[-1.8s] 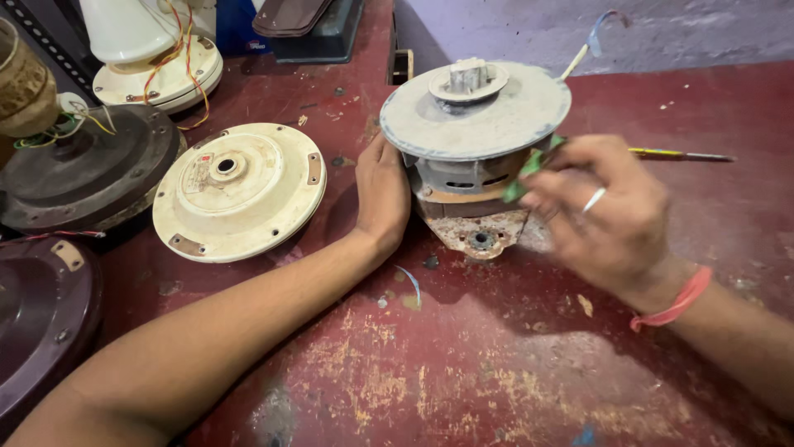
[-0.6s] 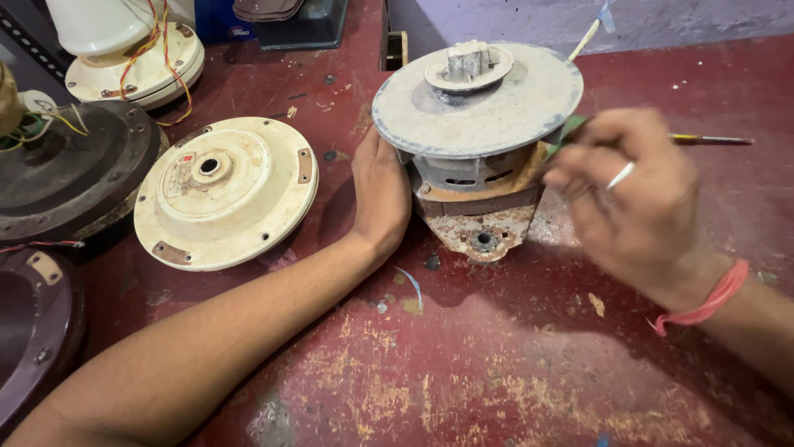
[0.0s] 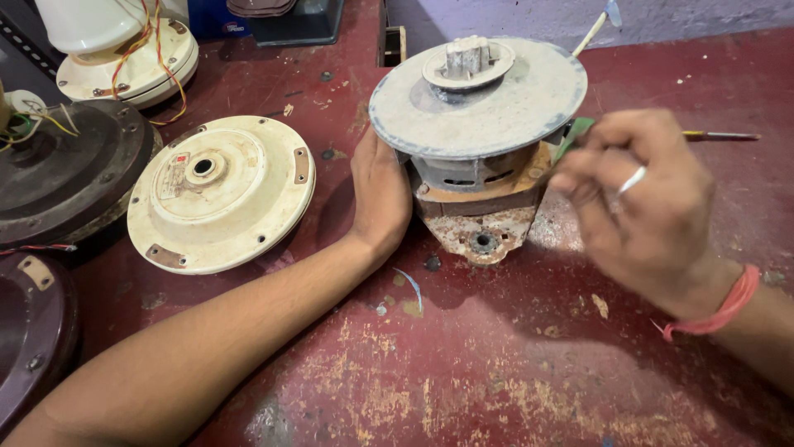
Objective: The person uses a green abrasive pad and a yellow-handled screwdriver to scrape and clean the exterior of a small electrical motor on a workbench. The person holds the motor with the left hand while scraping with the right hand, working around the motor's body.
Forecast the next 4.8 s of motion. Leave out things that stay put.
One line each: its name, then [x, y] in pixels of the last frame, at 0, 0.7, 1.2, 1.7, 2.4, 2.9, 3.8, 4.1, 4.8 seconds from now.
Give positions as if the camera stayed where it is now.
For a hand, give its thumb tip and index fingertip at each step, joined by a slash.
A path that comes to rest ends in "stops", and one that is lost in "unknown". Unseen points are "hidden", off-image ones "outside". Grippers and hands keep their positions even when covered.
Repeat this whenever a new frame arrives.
green abrasive pad: [568, 143] [571, 138] [574, 131] [571, 138] [557, 153] [585, 123] [559, 143] [563, 139] [627, 104]
right hand: [556, 167]/[572, 172] [552, 165]/[568, 166] [550, 154]/[565, 159] [552, 167]/[568, 172] [538, 179]/[550, 179] [563, 148]/[578, 158] [554, 171]/[563, 176] [544, 177]/[555, 182] [595, 130]/[609, 136]

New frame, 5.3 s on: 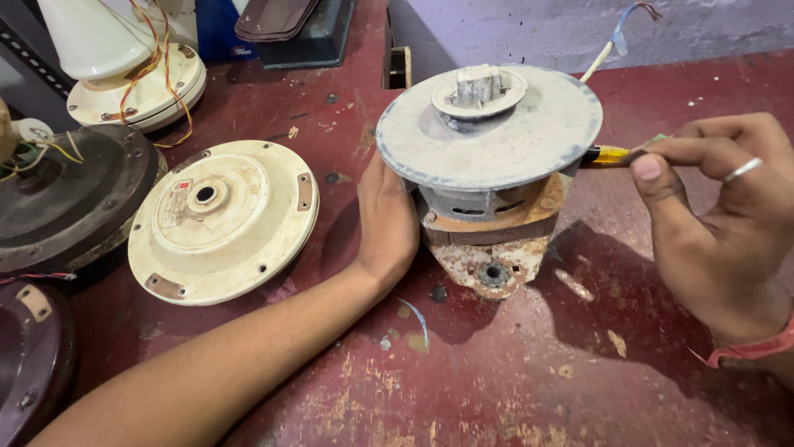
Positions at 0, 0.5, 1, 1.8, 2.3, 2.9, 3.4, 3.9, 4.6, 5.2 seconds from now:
green abrasive pad: [648, 147] [634, 150] [634, 152] [609, 148] [592, 159] [581, 173] [564, 194] [603, 155] [584, 172] [588, 168]
left hand: [393, 145]/[415, 125] [394, 143]/[417, 130] [397, 145]/[422, 124] [386, 146]/[411, 119] [403, 149]/[420, 118] [399, 134]/[432, 121] [398, 131]/[431, 114] [399, 131]/[426, 112] [399, 132]/[422, 112] [398, 130]/[432, 119]
right hand: [646, 164]/[653, 166] [643, 165]/[651, 167] [645, 165]/[649, 173] [621, 164]/[628, 152] [574, 195]/[588, 165] [557, 196]/[568, 189] [553, 204]/[563, 198] [565, 194]/[576, 185] [551, 207]/[564, 197] [555, 210]/[567, 197]

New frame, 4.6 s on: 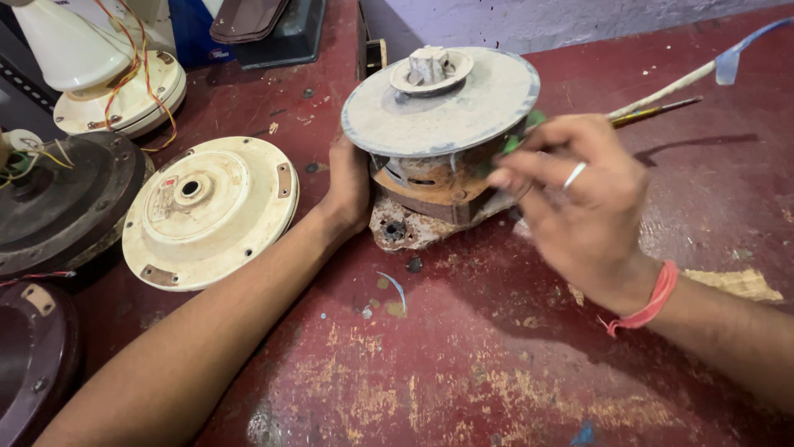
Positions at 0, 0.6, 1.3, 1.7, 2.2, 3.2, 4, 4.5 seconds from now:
green abrasive pad: [519, 135] [521, 131] [523, 140] [539, 123] [515, 147] [545, 112] [513, 153] [503, 164]
left hand: [364, 117]/[386, 98] [363, 116]/[395, 105] stops
right hand: [494, 169]/[504, 159] [497, 171]/[507, 159] [505, 173]/[518, 169] [510, 149]/[523, 157] [511, 174]/[519, 174] [515, 157]/[527, 160] [503, 180]/[511, 178] [494, 187]/[505, 183]

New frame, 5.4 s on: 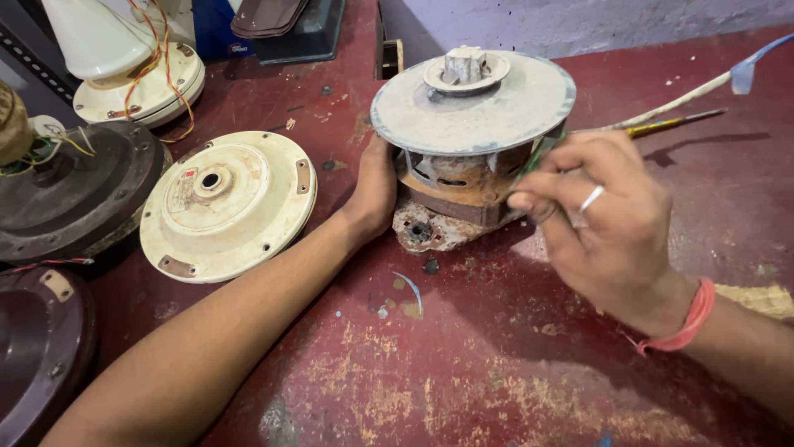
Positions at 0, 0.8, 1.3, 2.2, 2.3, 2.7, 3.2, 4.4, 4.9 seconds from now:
green abrasive pad: [536, 159] [515, 293] stops
yellow-handled screwdriver: [650, 128] [650, 128] [609, 125] [611, 110] [611, 107] [613, 79] [632, 83] [660, 90] [642, 95]
right hand: [525, 193]/[534, 191] [674, 114]/[664, 120] [673, 135]/[676, 122] [605, 159]/[598, 150] [604, 158]/[598, 149] [617, 131]/[625, 114] [597, 123]/[608, 108] [589, 120]/[599, 104] [588, 122]/[599, 109]

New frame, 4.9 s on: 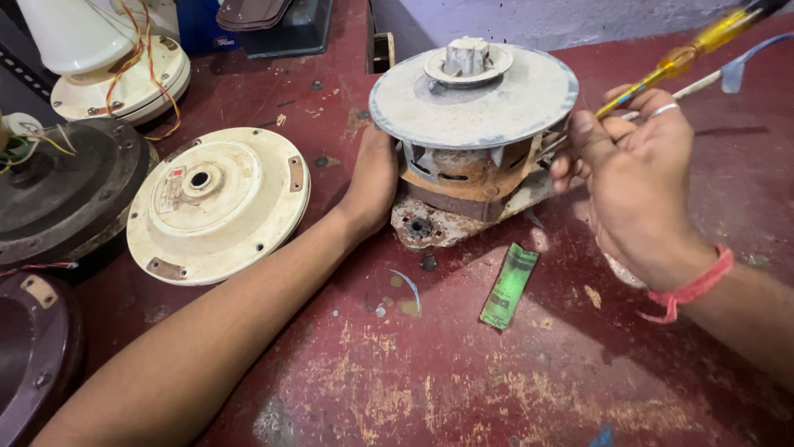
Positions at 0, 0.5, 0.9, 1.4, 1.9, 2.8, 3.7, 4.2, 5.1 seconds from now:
yellow-handled screwdriver: [655, 77] [667, 97] [660, 86] [662, 88] [662, 98] [641, 94] [655, 107] [664, 115] [665, 120]
right hand: [582, 114]/[593, 101] [592, 127]/[604, 110] [588, 131]/[591, 114] [590, 121]/[590, 109] [590, 123]/[600, 106] [560, 134]/[567, 121] [575, 139]/[591, 116] [584, 137]/[594, 125] [588, 137]/[606, 122]

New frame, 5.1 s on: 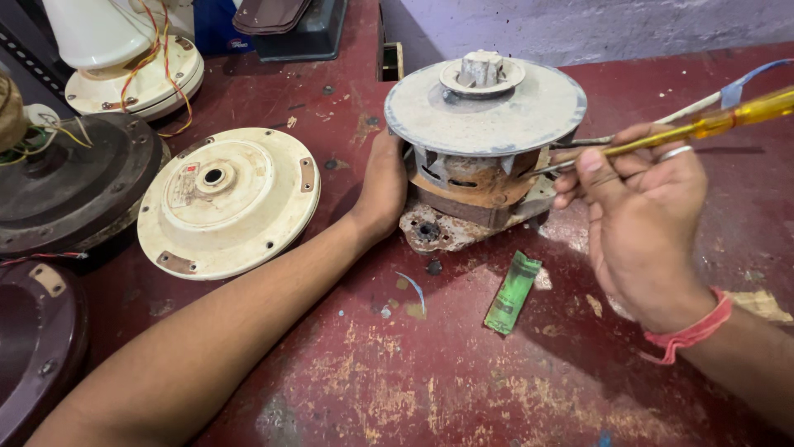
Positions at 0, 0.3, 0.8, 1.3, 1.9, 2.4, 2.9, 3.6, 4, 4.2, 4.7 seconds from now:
yellow-handled screwdriver: [670, 135] [668, 137] [677, 140] [670, 161] [667, 171] [667, 160] [670, 180] [671, 107] [677, 102] [679, 97] [678, 108]
right hand: [595, 149]/[614, 135] [584, 153]/[607, 142] [580, 152]/[606, 144] [564, 166]/[584, 158] [561, 169]/[577, 158] [565, 161]/[582, 149] [572, 163]/[597, 154] [596, 130]/[608, 121] [598, 127]/[609, 120] [597, 121]/[611, 111] [593, 125]/[609, 112]

